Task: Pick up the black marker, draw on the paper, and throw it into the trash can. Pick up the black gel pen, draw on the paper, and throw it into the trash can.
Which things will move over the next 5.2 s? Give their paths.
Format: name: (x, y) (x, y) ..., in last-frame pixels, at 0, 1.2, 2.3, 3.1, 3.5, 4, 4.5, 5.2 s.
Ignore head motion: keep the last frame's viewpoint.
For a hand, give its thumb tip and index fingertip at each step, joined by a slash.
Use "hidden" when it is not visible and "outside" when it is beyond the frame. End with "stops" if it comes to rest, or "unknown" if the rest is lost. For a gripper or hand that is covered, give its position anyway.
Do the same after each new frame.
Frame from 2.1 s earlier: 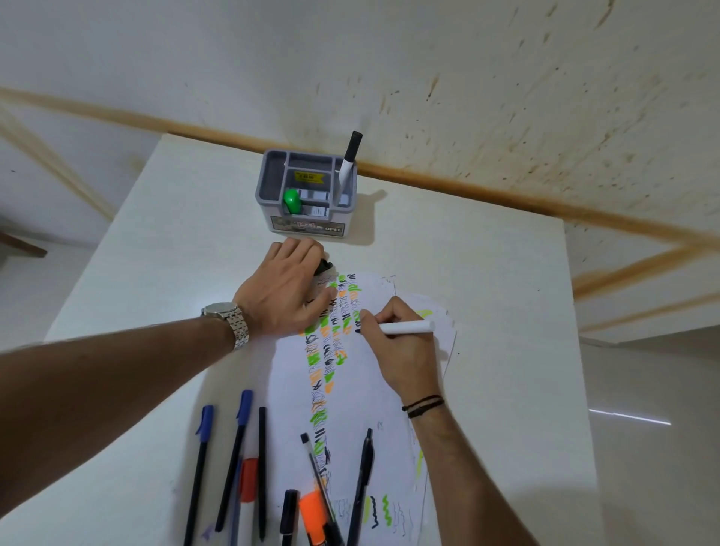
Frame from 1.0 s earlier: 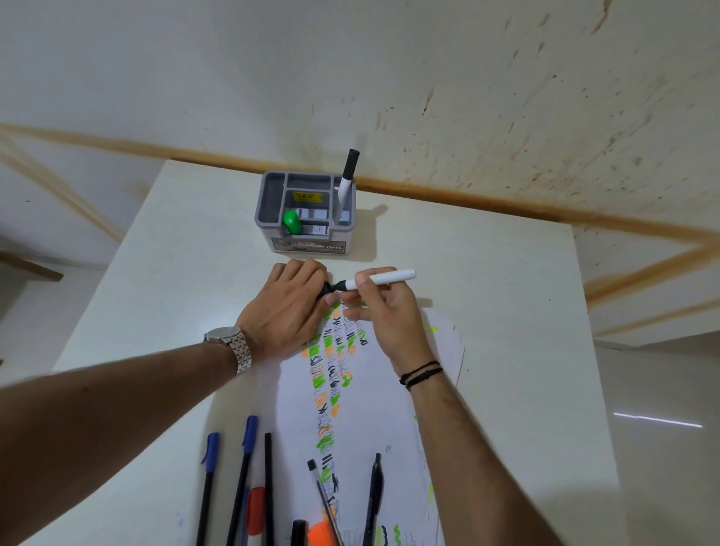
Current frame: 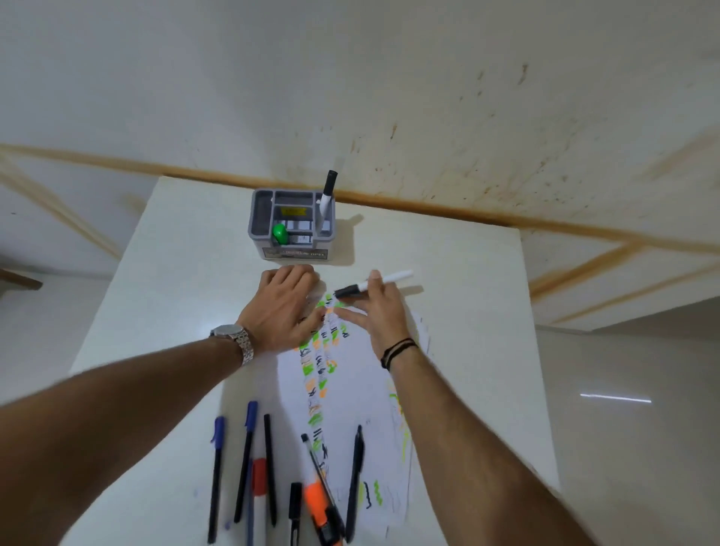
white marker with black tip: (375, 284) (569, 349) hidden hidden hidden hidden hidden hidden
black marker cap: (347, 292) (575, 368) hidden hidden hidden hidden hidden hidden
black retractable pen: (354, 482) (354, 482) (350, 483) (377, 326) (385, 332) (373, 352) (371, 354) (385, 345)
left hand: (322, 307)/(314, 288) (523, 347)/(528, 277) (314, 385)/(330, 367) (310, 339)/(311, 304) stops
right hand: (370, 273)/(361, 285) (591, 351)/(583, 357) (343, 462)/(365, 457) (371, 319)/(385, 325) (354, 320)/(367, 333) (340, 345)/(356, 357) (342, 343)/(357, 358) (355, 332)/(368, 348)

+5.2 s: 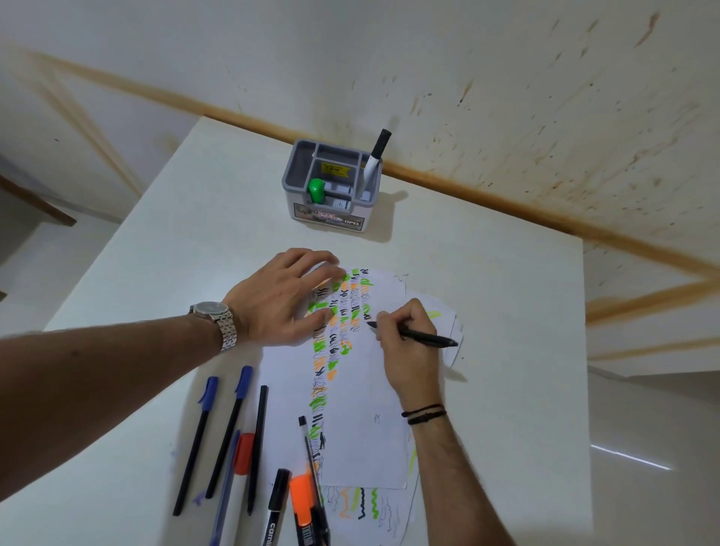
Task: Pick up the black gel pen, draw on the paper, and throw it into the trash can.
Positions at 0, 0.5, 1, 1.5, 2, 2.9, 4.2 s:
black retractable pen: (413, 334) (392, 308) (385, 284) (396, 169) (312, 134) (304, 140) (304, 140)
thin black pen: (258, 448) (258, 448) (258, 448) (258, 448) (258, 448) (258, 448) (379, 306)
right hand: (381, 314)/(393, 335) (361, 300)/(401, 266) (351, 281)/(407, 228) (399, 161)/(386, 165) (312, 124)/(312, 130) (329, 166)/(323, 159) (381, 293)/(381, 291)

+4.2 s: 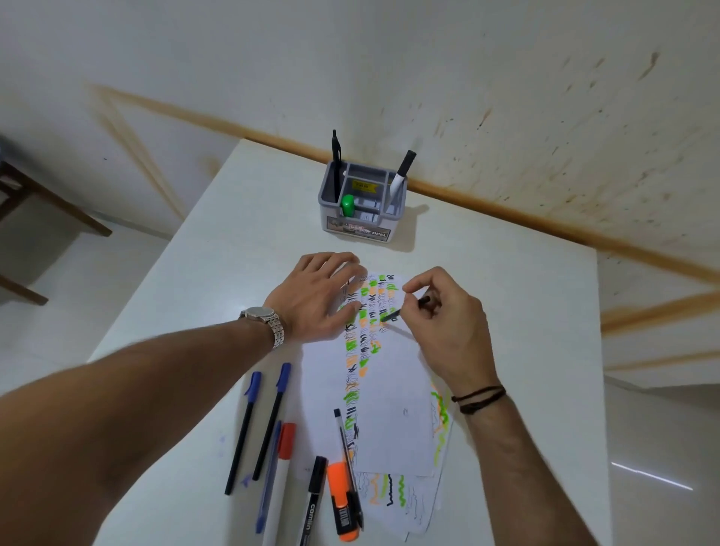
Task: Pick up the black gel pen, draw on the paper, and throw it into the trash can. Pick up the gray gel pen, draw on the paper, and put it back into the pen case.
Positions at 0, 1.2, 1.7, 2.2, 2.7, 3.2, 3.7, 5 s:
thin black pen: (407, 310) (424, 332) (493, 389) (650, 410) (587, 401) hidden hidden hidden
clear gray gel pen: (349, 466) (349, 466) (349, 466) (349, 466) (349, 466) (349, 466) (349, 466) (421, 332)
left hand: (356, 301)/(361, 271) (357, 303)/(361, 272) (366, 301)/(361, 278) (583, 378)/(579, 353) (633, 374)/(605, 369) (629, 369)/(602, 369) (505, 348)/(501, 339) (358, 321)/(365, 279)
right hand: (410, 297)/(411, 295) (391, 327)/(403, 337) (478, 392)/(476, 392) (649, 439)/(643, 461) (624, 426)/(627, 433) (618, 435)/(618, 438) (555, 368)/(542, 366) (421, 306)/(385, 331)

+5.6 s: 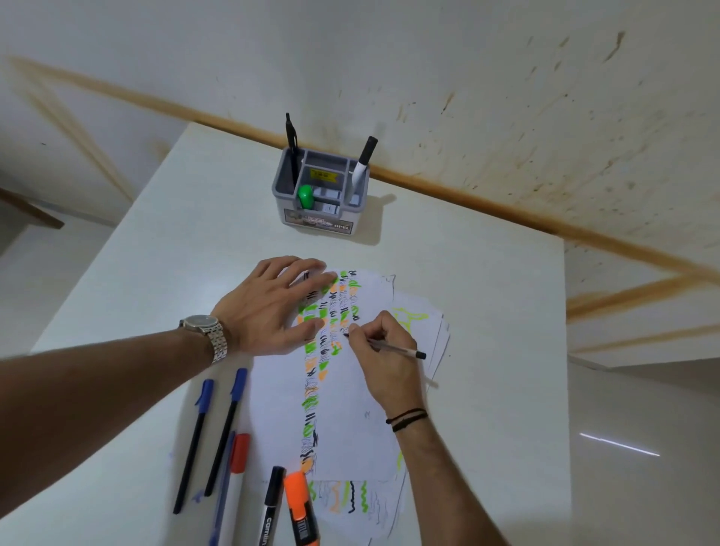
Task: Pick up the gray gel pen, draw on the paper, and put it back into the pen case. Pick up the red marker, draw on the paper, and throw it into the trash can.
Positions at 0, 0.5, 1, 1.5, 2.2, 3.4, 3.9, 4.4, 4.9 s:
clear gray gel pen: (386, 346) (388, 346) (384, 348) (407, 323) (337, 138) (277, 187) stops
white marker with red tip: (233, 495) (233, 495) (233, 495) (233, 495) (233, 495) (233, 495) (234, 504) (270, 417) (360, 279)
red marker cap: (240, 453) (240, 453) (240, 453) (240, 453) (240, 453) (240, 453) (239, 454) (274, 373) (329, 307)
left hand: (319, 317)/(329, 271) (319, 318)/(330, 272) (320, 317)/(331, 272) (320, 315)/(328, 269) (317, 310)/(317, 264) (315, 308)/(315, 268) stops
right hand: (352, 327)/(368, 347) (357, 327)/(371, 345) (353, 327)/(367, 346) (378, 305)/(383, 333) (339, 139)/(334, 132) (311, 233)/(299, 229) (233, 425)/(263, 416) (265, 387)/(278, 399) (326, 303)/(334, 289)

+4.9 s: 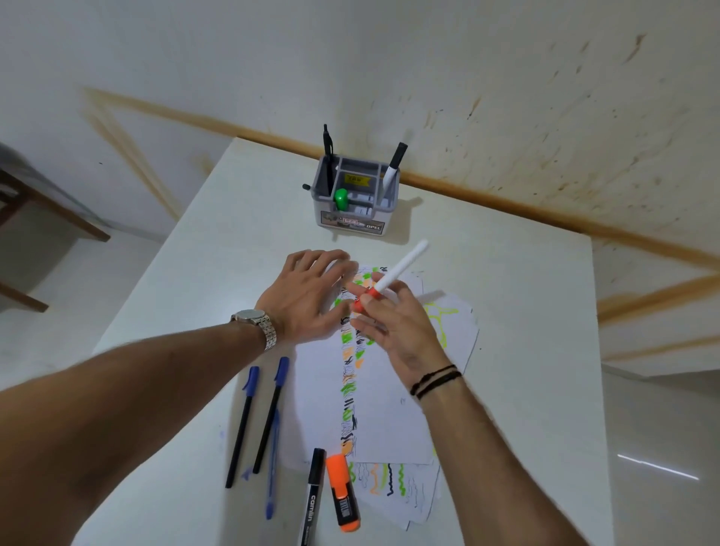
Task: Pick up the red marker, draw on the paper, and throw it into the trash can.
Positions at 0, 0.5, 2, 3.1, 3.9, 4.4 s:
white marker with red tip: (393, 275) (366, 280) (428, 327) (429, 317) outside outside
red marker cap: (366, 299) (337, 293) (335, 293) (337, 289) outside outside
left hand: (347, 300)/(351, 268) (341, 296)/(354, 266) (348, 291)/(364, 264) (350, 290)/(367, 265) outside/(713, 255) outside
right hand: (364, 295)/(369, 284) (341, 283)/(349, 295) (399, 308)/(410, 325) (406, 304)/(417, 317) outside outside

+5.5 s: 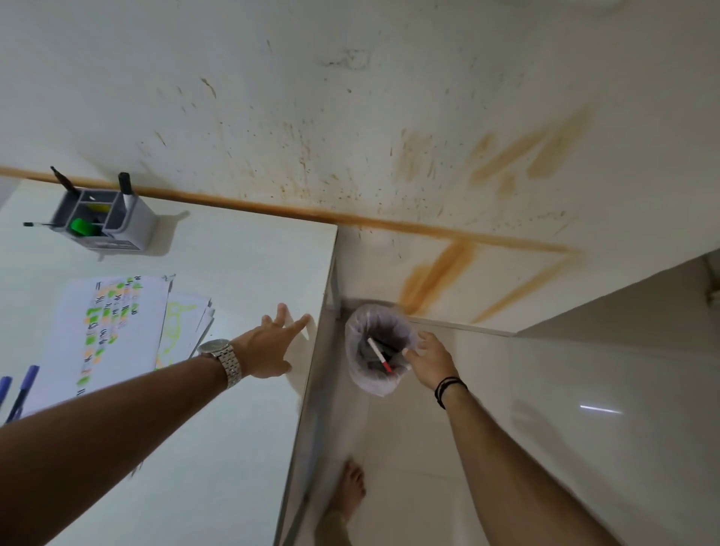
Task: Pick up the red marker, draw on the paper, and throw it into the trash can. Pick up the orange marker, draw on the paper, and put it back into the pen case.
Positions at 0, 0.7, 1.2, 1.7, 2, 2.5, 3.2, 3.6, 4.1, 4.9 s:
orange and black highlighter: (41, 460) (41, 460) (41, 469) (30, 365) (53, 307) (108, 315) (139, 312) (140, 311) (137, 314) (89, 280)
orange highlighter cap: (54, 447) (54, 447) (53, 450) (32, 365) (19, 321) (50, 318) (97, 294) (96, 293) (96, 292) (90, 290)
left hand: (285, 365)/(307, 310) (148, 363)/(163, 351) (18, 399)/(44, 390) (12, 381)/(25, 369) outside (25, 317)/(31, 323) (90, 303)/(89, 291) (90, 303)/(89, 288) (91, 305)/(91, 289) (76, 287)/(79, 293)
right hand: (409, 354)/(415, 340) (201, 384)/(201, 379) (30, 475)/(65, 459) (7, 363)/(28, 371) (68, 296)/(50, 311) (91, 313)/(111, 317) (130, 307)/(146, 316) (135, 305)/(145, 313) (131, 309)/(143, 315) (86, 282)/(81, 275)

